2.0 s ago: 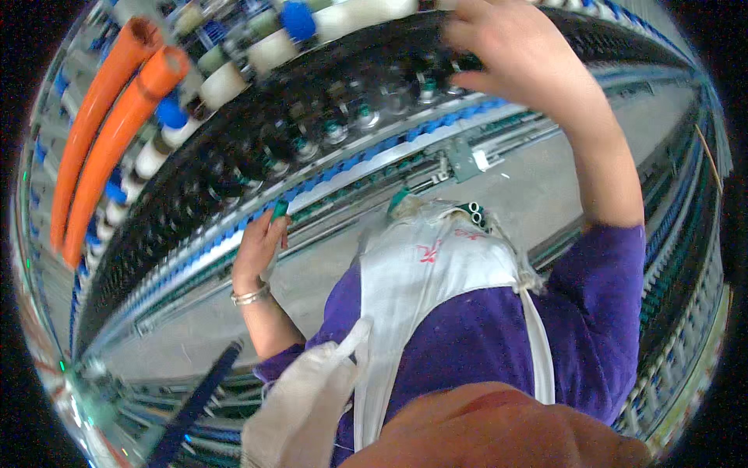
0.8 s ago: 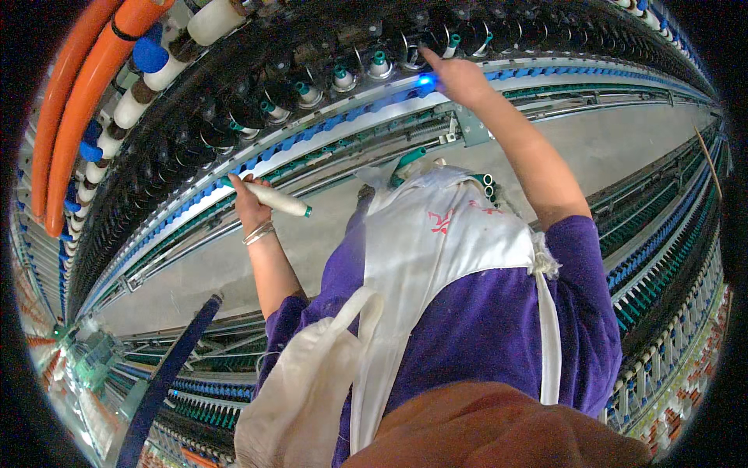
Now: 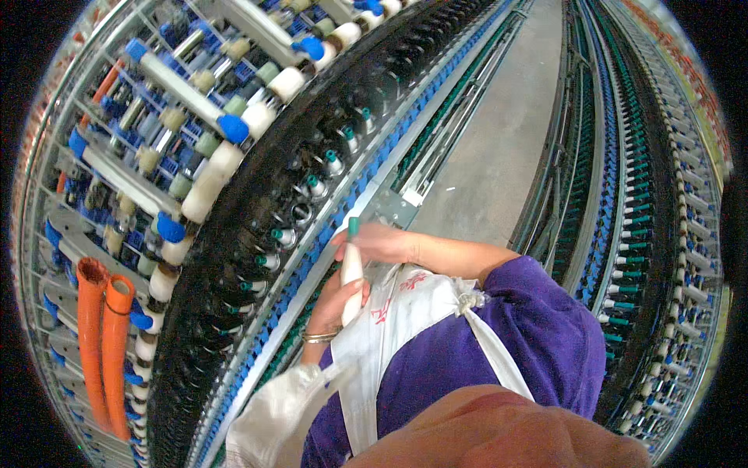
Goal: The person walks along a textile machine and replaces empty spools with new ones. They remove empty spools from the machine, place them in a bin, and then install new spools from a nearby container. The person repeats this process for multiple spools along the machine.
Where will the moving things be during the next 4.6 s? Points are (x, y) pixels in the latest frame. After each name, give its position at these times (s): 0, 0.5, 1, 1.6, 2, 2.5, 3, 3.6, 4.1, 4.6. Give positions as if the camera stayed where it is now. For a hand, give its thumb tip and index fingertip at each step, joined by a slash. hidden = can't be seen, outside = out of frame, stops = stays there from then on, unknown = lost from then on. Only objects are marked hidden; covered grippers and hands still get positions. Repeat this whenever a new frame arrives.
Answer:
small white yarn bobbin on green tube: (352, 275) (363, 243) (326, 282) (289, 368) (278, 339) (305, 225) (317, 237) (287, 202) (300, 210) (303, 212)
left hand: (363, 283)/(363, 264) (377, 266)/(354, 229) (338, 290)/(330, 283) (254, 357)/(273, 357) (262, 341)/(266, 340) (324, 221)/(309, 214) (337, 234)/(320, 226) (299, 194)/(268, 188) (308, 210)/(287, 205) (332, 254)/(326, 247)
right hand: (350, 234)/(335, 239) (478, 117)/(468, 117) (391, 134)/(396, 151) (338, 220)/(323, 204) (331, 211)/(327, 208) (298, 176)/(325, 189) (314, 185)/(325, 197) (292, 179)/(296, 190) (210, 180)/(200, 189) unknown

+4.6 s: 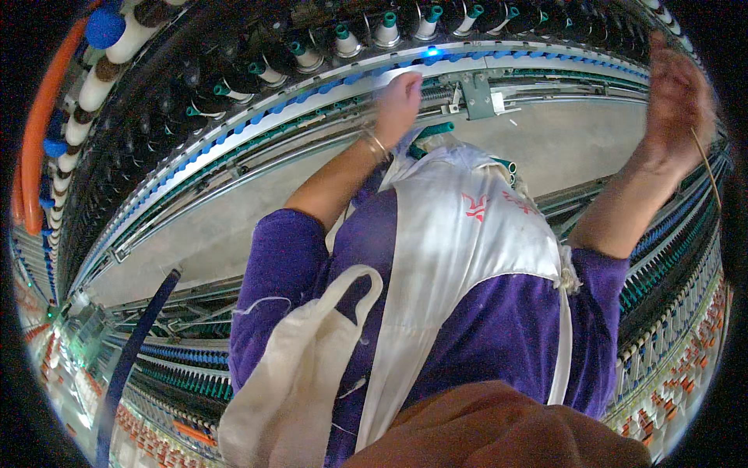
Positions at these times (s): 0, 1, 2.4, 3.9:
small white yarn bobbin on green tube: (428, 25) (488, 134) (481, 132) (475, 117)
left hand: (422, 84)/(418, 72) (529, 46)/(536, 63) (524, 48)/(547, 79) (535, 83)/(541, 106)

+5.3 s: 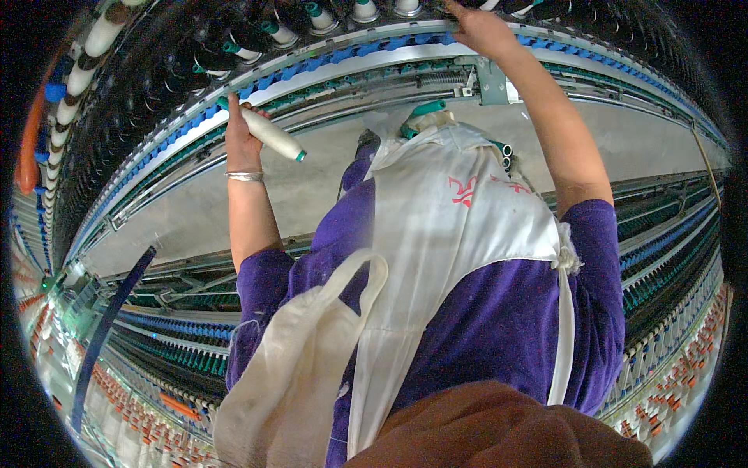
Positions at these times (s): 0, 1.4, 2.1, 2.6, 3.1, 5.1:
small white yarn bobbin on green tube: (269, 132) (470, 22) outside stops
left hand: (230, 95)/(248, 107) (490, 29)/(477, 11) (467, 14)/outside (425, 73)/(425, 45) (448, 31)/(449, 33) (367, 145)/(393, 68)
right hand: (460, 33)/(462, 19) outside/(572, 1) unknown

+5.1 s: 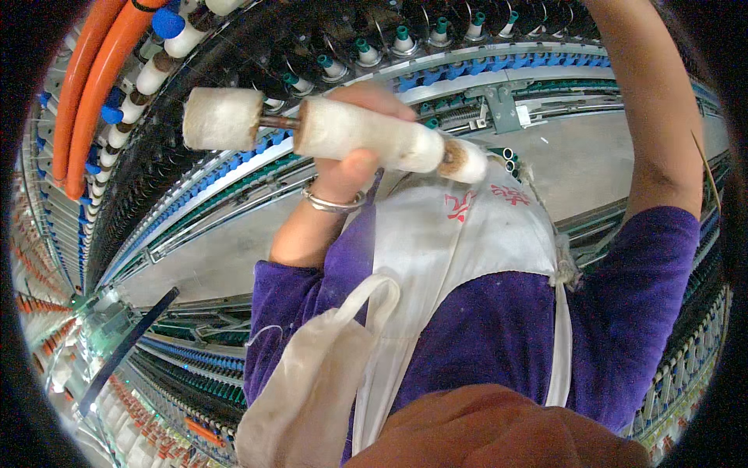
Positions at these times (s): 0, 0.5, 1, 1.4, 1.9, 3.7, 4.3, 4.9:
white three-section clearer roller: (356, 132) (328, 108) outside outside outside hidden hidden hidden
left hand: (366, 165)/(388, 103) (297, 117)/(339, 69) outside outside outside unknown

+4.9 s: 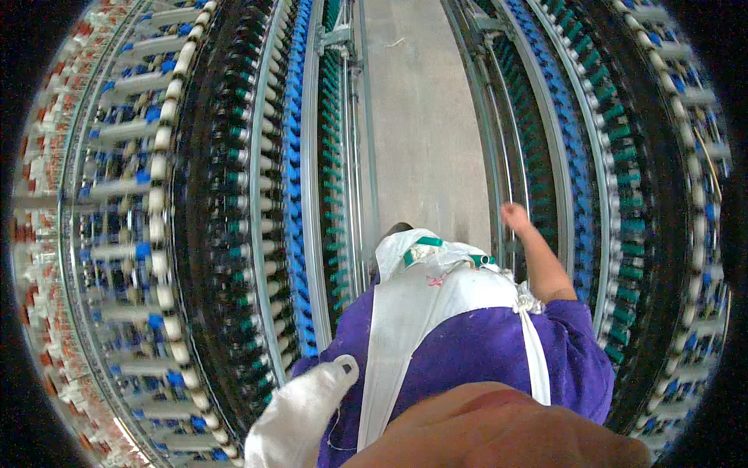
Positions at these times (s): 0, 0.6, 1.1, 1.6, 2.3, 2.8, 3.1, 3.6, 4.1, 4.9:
left hand: (348, 316)/(347, 320) (437, 63)/(438, 72) outside/(414, 0) outside outside outside outside unknown
right hand: (505, 215)/(505, 220) (527, 152)/(531, 156) outside outside outside outside outside unknown

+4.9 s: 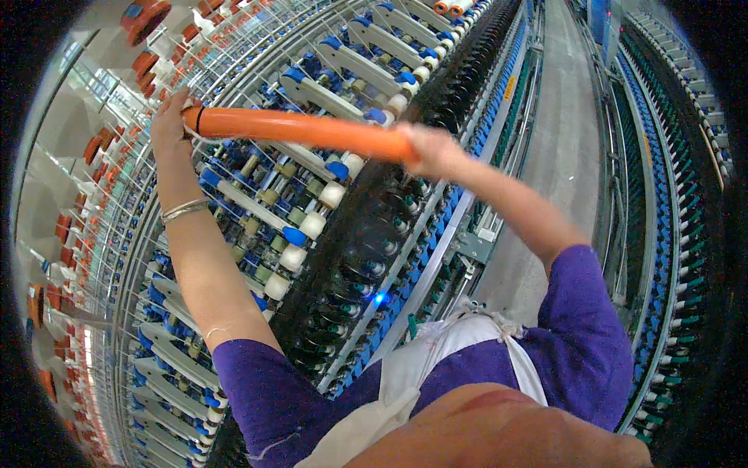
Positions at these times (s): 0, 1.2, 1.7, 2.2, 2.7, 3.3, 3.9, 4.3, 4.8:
empty orange spool tube: (298, 129) (338, 118) stops
full white roving spool on orange tube: hidden hidden (319, 143) (61, 118) hidden (75, 137) hidden hidden hidden
left hand: (182, 87)/(187, 90) (449, 319)/(447, 323) (413, 360)/(412, 372) (229, 291)/(230, 294) (164, 281)/(149, 272) unknown

